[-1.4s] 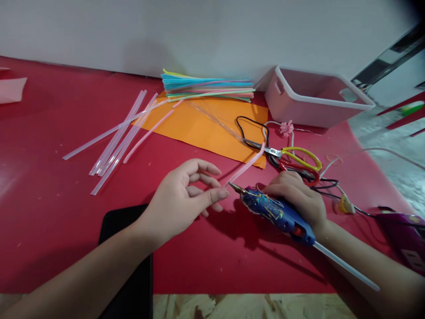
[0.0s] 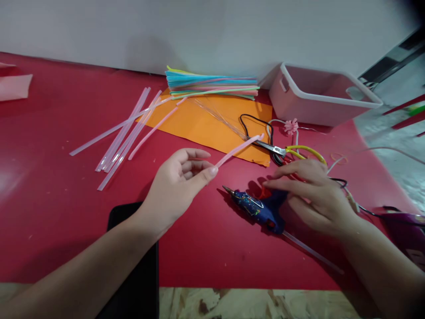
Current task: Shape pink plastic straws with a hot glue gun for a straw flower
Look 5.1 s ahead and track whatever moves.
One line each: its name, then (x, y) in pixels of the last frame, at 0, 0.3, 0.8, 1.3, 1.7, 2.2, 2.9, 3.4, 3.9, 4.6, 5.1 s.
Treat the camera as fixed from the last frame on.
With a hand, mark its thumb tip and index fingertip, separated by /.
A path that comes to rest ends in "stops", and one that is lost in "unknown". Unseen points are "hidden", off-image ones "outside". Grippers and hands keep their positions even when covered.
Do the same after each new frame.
pink plastic straw: (243, 146) (253, 165) (251, 156) (254, 161) (253, 163) (248, 136) (251, 142) (261, 155) stops
blue hot glue gun: (261, 210) (263, 210) (263, 210) (263, 210) (263, 210) (263, 210) (288, 208) (273, 211) (274, 209) (275, 205) (273, 209)
left hand: (219, 167)/(207, 160) (233, 179)/(218, 170) (217, 170)/(216, 170) (220, 179)/(222, 182) (223, 179)/(223, 183) (217, 167)/(216, 173) (221, 173)/(220, 177) (226, 185)/(227, 192) stops
right hand: (287, 191)/(266, 188) (259, 165)/(250, 159) (253, 156)/(262, 167) (251, 154)/(270, 171) (255, 157)/(270, 175) (282, 162)/(268, 141) (276, 197)/(273, 190) (269, 197)/(262, 192) (266, 196)/(262, 191) stops

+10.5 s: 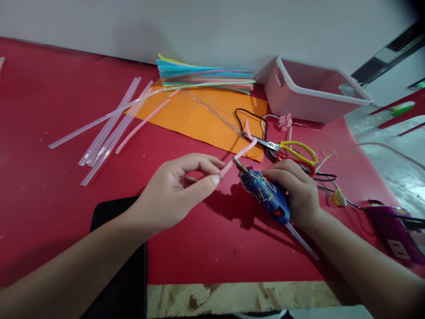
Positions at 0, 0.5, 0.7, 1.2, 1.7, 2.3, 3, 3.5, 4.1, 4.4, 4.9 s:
pink plastic straw: (248, 148) (247, 145) (253, 146) (250, 149) (247, 149) (247, 148) (247, 149) (247, 149) (245, 149) (243, 148) (227, 119)
blue hot glue gun: (266, 194) (264, 193) (266, 198) (264, 198) (263, 196) (263, 194) (264, 192) (265, 192) (265, 190) (266, 189) (263, 211)
left hand: (218, 177)/(217, 185) (215, 177)/(213, 185) (215, 177)/(212, 185) (216, 182)/(208, 189) (213, 184)/(208, 192) (214, 181)/(206, 191) (214, 180)/(207, 192) (213, 180)/(209, 191) (211, 183)/(206, 193) (211, 183)/(207, 194) (199, 159)/(200, 163)
right hand: (263, 181)/(257, 180) (263, 180)/(257, 180) (264, 182)/(257, 182) (262, 183)/(253, 182) (262, 181)/(253, 181) (262, 180)/(254, 179) (262, 181)/(255, 179) (262, 180)/(257, 179) (262, 180)/(256, 178) (263, 179)/(257, 178) (258, 197)/(247, 188)

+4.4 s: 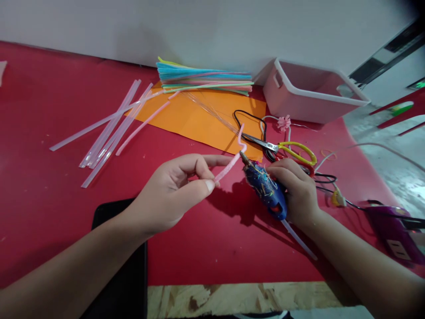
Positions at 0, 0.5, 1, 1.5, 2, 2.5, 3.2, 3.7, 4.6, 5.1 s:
pink plastic straw: (242, 150) (226, 121) (260, 144) (243, 136) (264, 151) (304, 112) (319, 104) (301, 98) (224, 118) (242, 149)
blue hot glue gun: (266, 190) (262, 212) (250, 212) (250, 212) (250, 212) (250, 212) (250, 212) (250, 212) (258, 187) (286, 207)
left hand: (210, 184)/(206, 195) (199, 160)/(199, 164) (218, 181)/(216, 190) (214, 187)/(210, 192) (214, 194)/(210, 201) (215, 197)/(210, 200) (217, 204)/(225, 193) (235, 197)/(233, 194) (221, 169)/(212, 164) (231, 190)/(222, 178)
right hand: (262, 179)/(257, 179) (258, 197)/(247, 189) (265, 184)/(257, 176) (234, 153)/(234, 163) (234, 174)/(233, 173) (277, 120)/(275, 126) (316, 94)/(315, 99) (282, 98)/(289, 101) (280, 191)/(258, 180) (268, 202)/(266, 192)

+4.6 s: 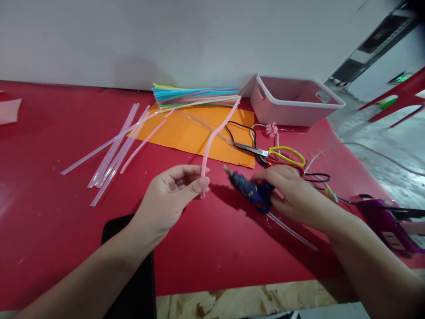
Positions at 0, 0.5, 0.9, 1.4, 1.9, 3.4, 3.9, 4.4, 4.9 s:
pink plastic straw: (212, 136) (231, 160) (240, 162) (237, 163) (237, 163) (233, 168) (234, 168) (240, 162) (236, 167)
blue hot glue gun: (252, 191) (275, 209) (272, 208) (270, 208) (269, 208) (272, 203) (268, 209) stops
left hand: (214, 179)/(207, 175) (224, 198)/(216, 187) (224, 197)/(219, 192) (222, 195)/(218, 190) (222, 198)/(221, 186) stops
right hand: (274, 193)/(252, 185) (262, 205)/(258, 196) unknown

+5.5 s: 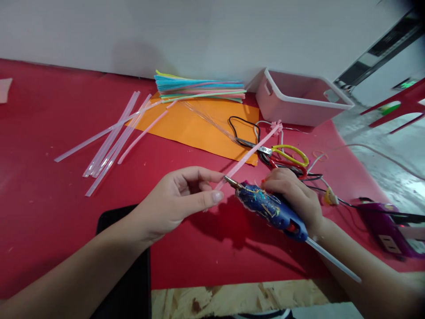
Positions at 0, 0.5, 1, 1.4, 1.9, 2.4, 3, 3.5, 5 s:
pink plastic straw: (246, 158) (241, 163) (244, 161) (242, 163) (244, 160) (241, 161) (239, 164) stops
blue hot glue gun: (271, 209) (272, 208) (274, 208) (275, 207) (275, 207) (276, 206) (277, 205) (279, 202) (279, 199)
left hand: (226, 194)/(222, 183) (225, 195)/(225, 180) (224, 197)/(225, 181) (224, 197)/(226, 179) stops
right hand: (264, 203)/(255, 195) (267, 200)/(258, 195) (267, 199)/(258, 195) (267, 198)/(260, 194) (267, 197)/(259, 193) (268, 196)/(260, 192) (268, 195)/(262, 192) (268, 193)/(264, 190) (265, 190)/(266, 188)

